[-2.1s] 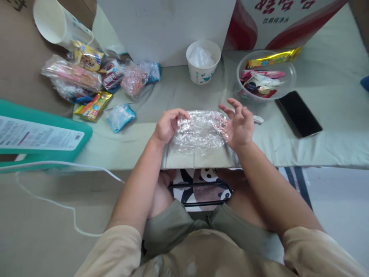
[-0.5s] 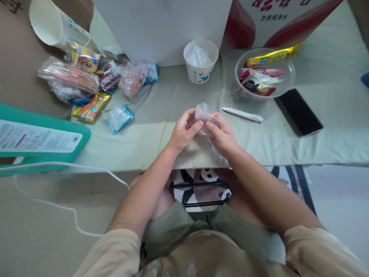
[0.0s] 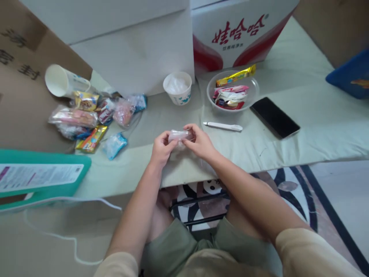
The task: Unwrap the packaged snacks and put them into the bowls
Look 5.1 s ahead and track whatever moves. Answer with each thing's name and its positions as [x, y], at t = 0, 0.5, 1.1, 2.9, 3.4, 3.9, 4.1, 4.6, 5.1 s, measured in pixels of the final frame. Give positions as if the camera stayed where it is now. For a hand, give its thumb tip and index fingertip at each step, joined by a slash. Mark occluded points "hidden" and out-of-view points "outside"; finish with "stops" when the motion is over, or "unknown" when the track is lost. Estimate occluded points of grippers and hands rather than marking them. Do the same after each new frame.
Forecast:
clear plastic wrap sheet: [180, 135] [178, 69] [183, 81] [180, 84] stops
clear plastic wrap sheet: [123, 112] [123, 112] [123, 112] [123, 112] [126, 111] [160, 122] [179, 128] [184, 120] [167, 122]
pink snack packet: [123, 113] [123, 113] [123, 113] [123, 113] [126, 112] [160, 124] [179, 130] [185, 122] [167, 123]
left hand: [181, 137]/[176, 138] [178, 79]/[178, 73] [183, 84]/[183, 83] unknown
right hand: [183, 140]/[184, 131] [190, 129]/[189, 127] [190, 125]/[188, 127] unknown

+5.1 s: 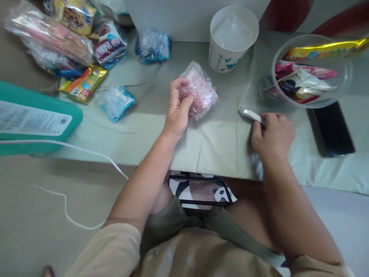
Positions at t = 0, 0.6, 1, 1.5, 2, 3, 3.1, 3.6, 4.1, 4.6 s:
clear plastic wrap sheet: [197, 91] [210, 101] [202, 99] [219, 114] [218, 120] [216, 119] [216, 120] [219, 135] [203, 142] [197, 137]
pink snack packet: [197, 92] [209, 103] [202, 101] [219, 115] [219, 120] [216, 119] [215, 121] [215, 126] [215, 126] [211, 128]
white utility knife: [255, 117] [219, 117] [243, 115] [262, 118] stops
left hand: [195, 90]/[191, 80] [212, 115]/[201, 95] [200, 103]/[188, 91] [204, 122]/[203, 116] [210, 129]/[210, 121] [171, 99]/[170, 96] [178, 101]/[173, 87] [195, 135]/[197, 136] [192, 140]/[190, 149] [195, 125]/[189, 127]
right hand: [256, 123]/[255, 118] [219, 125]/[217, 135] [242, 122]/[240, 123] [226, 128]/[229, 100] [228, 124]/[225, 113] [274, 123]/[263, 119] [261, 122]/[256, 110] [233, 154]/[229, 158] [232, 142]/[222, 129] [210, 138]/[207, 116]

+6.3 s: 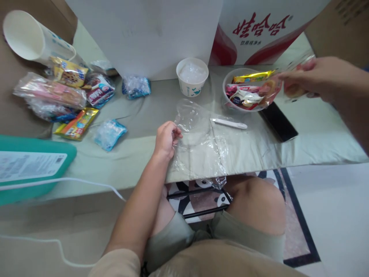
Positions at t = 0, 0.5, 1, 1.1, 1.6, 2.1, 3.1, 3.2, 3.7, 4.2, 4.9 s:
clear plastic wrap sheet: [199, 142] [200, 147] [202, 153] [202, 153] [207, 148] [206, 148] [202, 150] [201, 148] [179, 134] [189, 143] [197, 138]
pink snack packet: hidden hidden [267, 68] [250, 73] [235, 80] [236, 87] [232, 83] stops
left hand: [177, 129]/[176, 130] [178, 129]/[177, 131] [179, 127]/[178, 129] [179, 128]/[178, 130] [178, 128]/[177, 130] [178, 128]/[178, 130] [179, 127]/[177, 129] [178, 126]/[176, 128] [159, 116]/[156, 121] [151, 133]/[151, 128] [166, 138]/[163, 143]

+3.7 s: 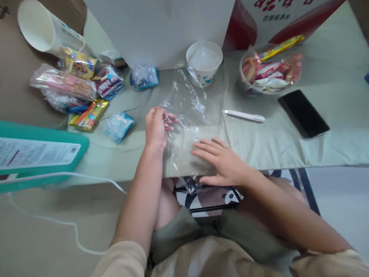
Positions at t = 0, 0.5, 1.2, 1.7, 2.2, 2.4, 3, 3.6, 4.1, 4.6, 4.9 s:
clear plastic wrap sheet: [187, 127] [198, 136] [208, 131] [199, 135] [202, 141] [202, 141] [199, 136] [205, 116] [204, 123] [202, 148] [212, 131]
left hand: [166, 107]/[163, 112] [159, 126]/[159, 120] [173, 130]/[170, 136] [169, 120]/[166, 124] [175, 132]/[170, 122] [180, 131]/[179, 123] [142, 104]/[177, 113] [193, 132]/[185, 116] [186, 136]/[188, 134] [179, 127]/[177, 128] [201, 136]/[189, 119]
right hand: [197, 182]/[190, 154] [221, 167]/[216, 142] [253, 177]/[231, 136] [241, 127]/[233, 137] [236, 134]/[241, 116] [231, 136]/[231, 116] [200, 131]/[207, 131] [223, 128]/[228, 113] [220, 139]/[219, 140] [210, 153]/[215, 148] [221, 129]/[222, 133]

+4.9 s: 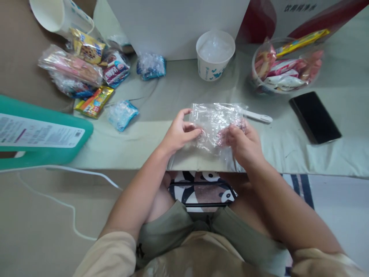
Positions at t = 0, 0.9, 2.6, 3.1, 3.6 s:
clear plastic wrap sheet: [215, 126] [213, 132] hidden [218, 41] [244, 32]
pink snack packet: [264, 62] [264, 62] [264, 62] [264, 62] [302, 51]
white paper cup with teal print: [214, 55] [214, 55] hidden [223, 51] [248, 52]
clear plastic bowl of snacks: [285, 68] [285, 68] [285, 68] [285, 64] [326, 60]
left hand: [204, 131]/[193, 112] [198, 129]/[193, 120] unknown
right hand: [225, 125]/[226, 130] [221, 134]/[228, 122] [270, 96]/[266, 97] [296, 78]/[291, 91] [341, 80]/[345, 85]

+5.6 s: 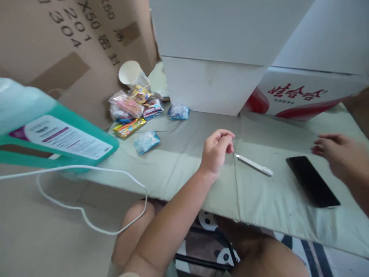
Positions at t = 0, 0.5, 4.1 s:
pink plastic bowl: hidden [137, 65] [246, 112]
left hand: [235, 137]/[233, 139] [169, 142]/[171, 146] [166, 136]/[165, 139]
right hand: [301, 139]/[302, 136] [174, 139]/[175, 137] [266, 137]/[258, 136]

